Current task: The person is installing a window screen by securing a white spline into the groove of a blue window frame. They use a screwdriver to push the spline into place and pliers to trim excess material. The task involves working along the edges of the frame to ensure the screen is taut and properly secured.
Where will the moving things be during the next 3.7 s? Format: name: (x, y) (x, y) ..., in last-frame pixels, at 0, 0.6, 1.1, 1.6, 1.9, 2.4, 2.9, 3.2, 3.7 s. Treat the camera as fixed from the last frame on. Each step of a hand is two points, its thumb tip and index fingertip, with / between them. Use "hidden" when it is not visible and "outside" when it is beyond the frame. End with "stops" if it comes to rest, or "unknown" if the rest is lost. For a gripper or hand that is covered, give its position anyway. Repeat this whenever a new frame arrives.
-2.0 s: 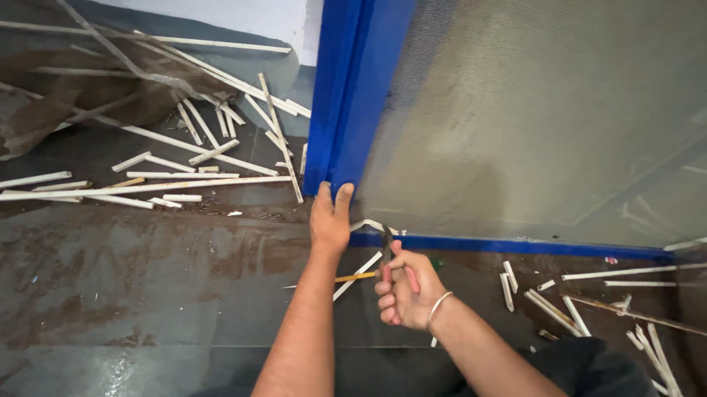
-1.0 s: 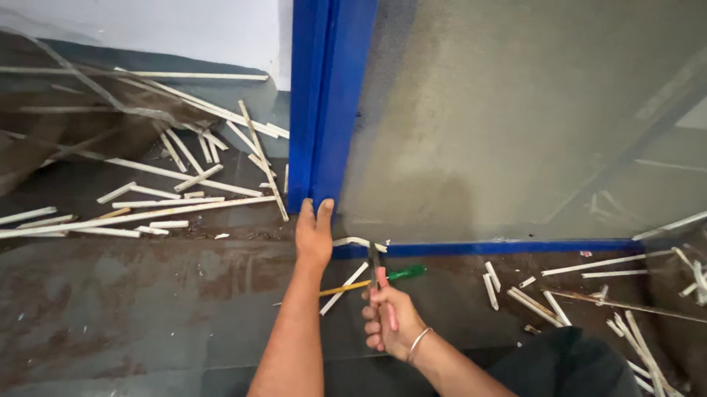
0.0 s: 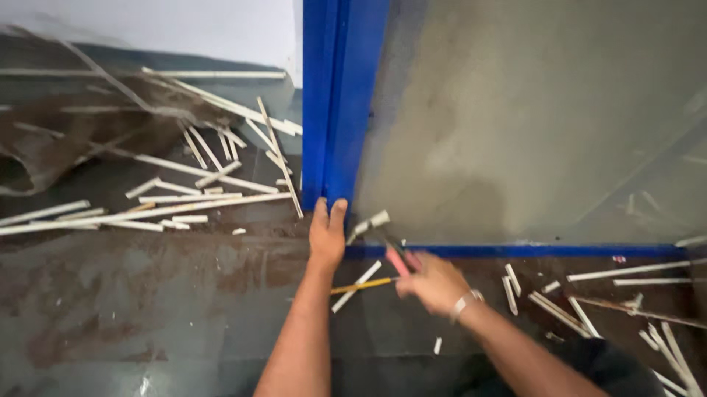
red-handled pliers: (395, 254) (400, 235) (512, 296) (434, 325) (427, 325) (428, 333) (428, 336) stops
blue window frame with mesh screen: (492, 132) (495, 133) (509, 128) (518, 113) stops
short bent white spline piece: (368, 225) (369, 203) (377, 236) (375, 235) (425, 239) (584, 319) stops
left hand: (342, 198)/(333, 197) (342, 197)/(325, 192) (337, 205)/(315, 203) (359, 241)/(361, 223) (423, 259)/(418, 239) (410, 253)/(385, 238) (396, 242)/(385, 238) (383, 235)/(372, 235) (391, 235)/(379, 238)
right hand: (399, 293)/(412, 269) (396, 274)/(407, 249) (506, 313)/(490, 305) (449, 333)/(432, 320) (433, 335)/(423, 324) (430, 341)/(422, 330) (427, 347)/(421, 335) stops

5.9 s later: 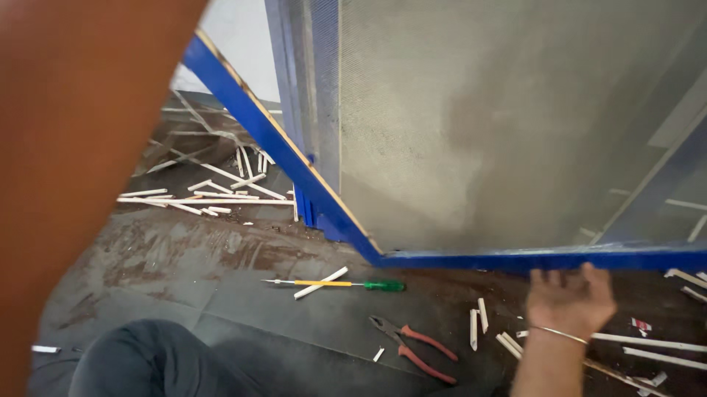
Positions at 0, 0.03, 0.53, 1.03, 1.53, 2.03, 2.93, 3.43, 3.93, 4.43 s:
green-handled screwdriver with yellow shaft: (337, 283) (337, 283) (337, 283) (337, 283) (337, 283) (337, 283) (400, 256) (359, 273) (320, 306) (264, 301)
blue window frame with mesh screen: (464, 121) (463, 121) (395, 118) (352, 137) (343, 149) stops
short straight white spline piece: (321, 282) (321, 282) (321, 282) (321, 282) (321, 282) (321, 289) (182, 275) hidden hidden hidden
long white spline piece: hidden hidden hidden (213, 195) (213, 195) (279, 300) (133, 252) (164, 180) stops
right hand: (587, 268)/(592, 256) (595, 266)/(606, 256) (626, 194)/(632, 168) (567, 173)/(585, 144) (521, 232)/(541, 213) (397, 320)/(400, 288) (446, 290)/(457, 276) (423, 302)/(430, 287) (392, 325)/(391, 307) (392, 357)/(386, 330)

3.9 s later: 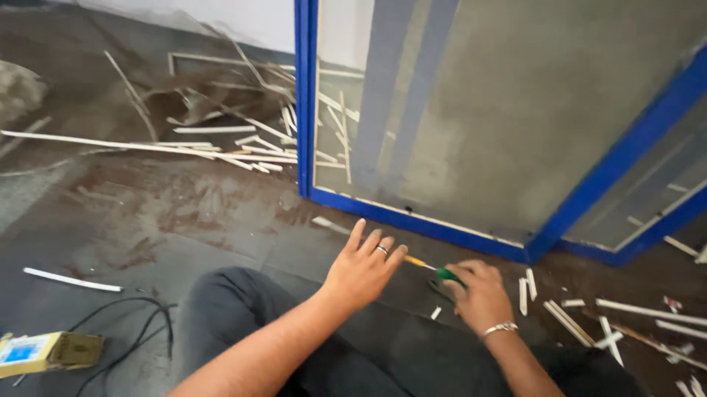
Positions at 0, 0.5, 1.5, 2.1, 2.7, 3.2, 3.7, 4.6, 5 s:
red-handled pliers: (445, 292) (467, 306) (462, 306) (579, 251) (558, 236) (551, 234) (551, 236) (573, 233) (675, 100)
green-handled screwdriver with yellow shaft: (414, 261) (363, 253) (347, 222) (331, 236) (337, 232) (356, 208) (442, 156) (485, 156) (483, 154)
left hand: (389, 266)/(400, 244) (370, 261)/(372, 258) (347, 237)/(354, 234) (331, 226)/(331, 224) (327, 219)/(326, 231) (353, 199)/(348, 211) (446, 149)/(428, 167) (496, 175)/(479, 180) (502, 169)/(486, 177)
right hand: (449, 289)/(448, 272) (439, 318)/(433, 294) (458, 319)/(485, 300) (547, 249)/(550, 251) (519, 250)/(536, 242) (514, 248)/(529, 240) (517, 251)/(529, 242) (547, 246)/(558, 248) (587, 147)/(593, 130)

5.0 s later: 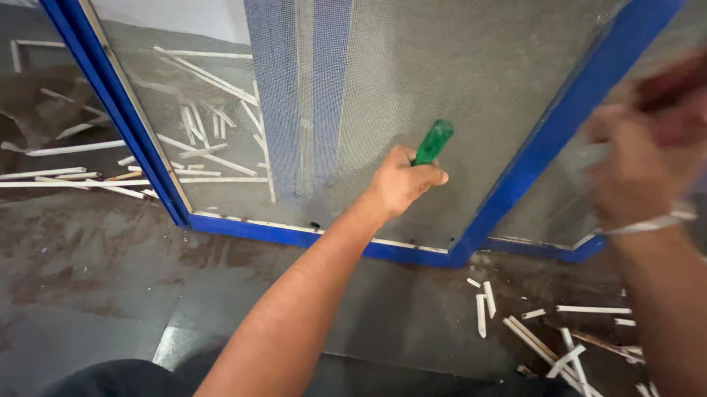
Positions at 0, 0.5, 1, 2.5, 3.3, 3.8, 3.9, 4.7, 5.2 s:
red-handled pliers: (668, 94) (456, 129) (538, 53) (492, 354) stops
green-handled screwdriver with yellow shaft: (413, 176) (414, 171) (407, 169) (395, 181) (387, 318) (410, 200) (407, 184) (388, 327) (449, 300)
left hand: (445, 176)/(427, 187) (439, 170)/(425, 180) (432, 169)/(423, 179) (342, 251)/(342, 233) (348, 247)/(343, 234) (350, 246)/(345, 227) (351, 247)/(345, 227) (350, 253)/(344, 224) (350, 253)/(345, 225)
right hand: (545, 147)/(552, 124) (513, 138)/(513, 104) (502, 123)/(500, 89) (395, 121)/(399, 94) (382, 395)/(373, 390) (426, 154)/(416, 156) (417, 138)/(404, 137) (367, 360)/(371, 351) (470, 345)/(458, 313)

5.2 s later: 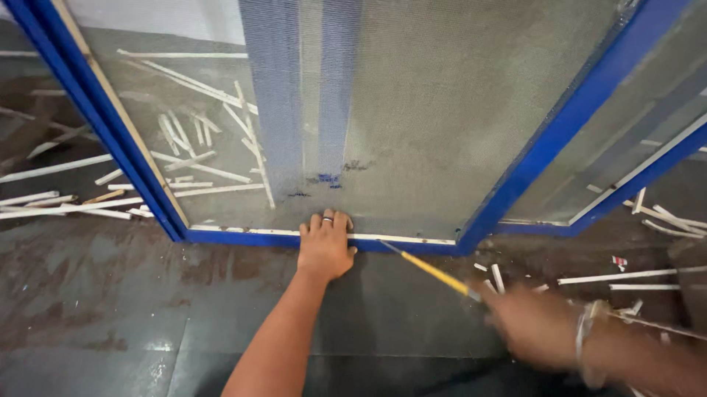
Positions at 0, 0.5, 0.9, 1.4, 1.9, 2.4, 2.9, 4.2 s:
green-handled screwdriver with yellow shaft: (462, 288) (460, 271) (439, 290) (453, 268) (449, 281) (444, 279) (457, 278) (461, 255)
right hand: (488, 330)/(471, 299) (490, 303)/(484, 283) (460, 324)/(460, 316) (481, 298)/(467, 270) (461, 299)/(458, 301) (456, 301)/(465, 305) (489, 312)/(477, 281) (494, 275)/(480, 254)

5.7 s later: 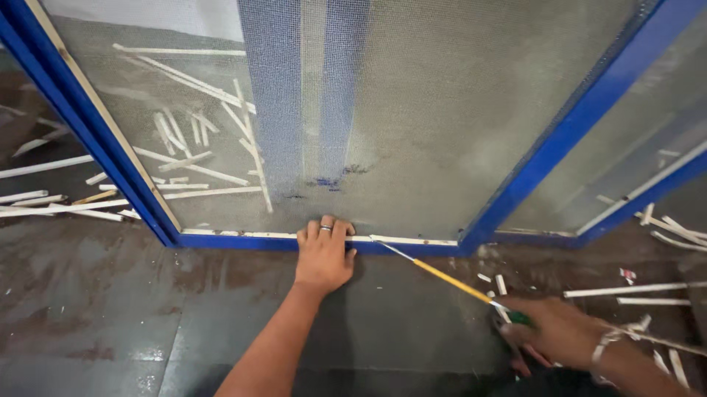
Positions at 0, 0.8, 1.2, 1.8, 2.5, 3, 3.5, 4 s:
green-handled screwdriver with yellow shaft: (470, 290) (529, 293) (525, 297) (528, 254) (522, 249) (557, 247) (529, 202) (547, 265)
left hand: (353, 254)/(349, 233) (348, 319)/(336, 288) outside/(359, 358) (399, 307)/(386, 274) (359, 266)/(344, 235) (357, 271)/(342, 233) (357, 271)/(341, 232) (390, 275)/(370, 240)
right hand: (507, 333)/(499, 312) (575, 332)/(561, 304) (550, 316)/(544, 294) (542, 192)/(557, 183) (598, 257)/(624, 270) (629, 254)/(649, 266) (591, 189)/(598, 208) (657, 240)/(640, 268)

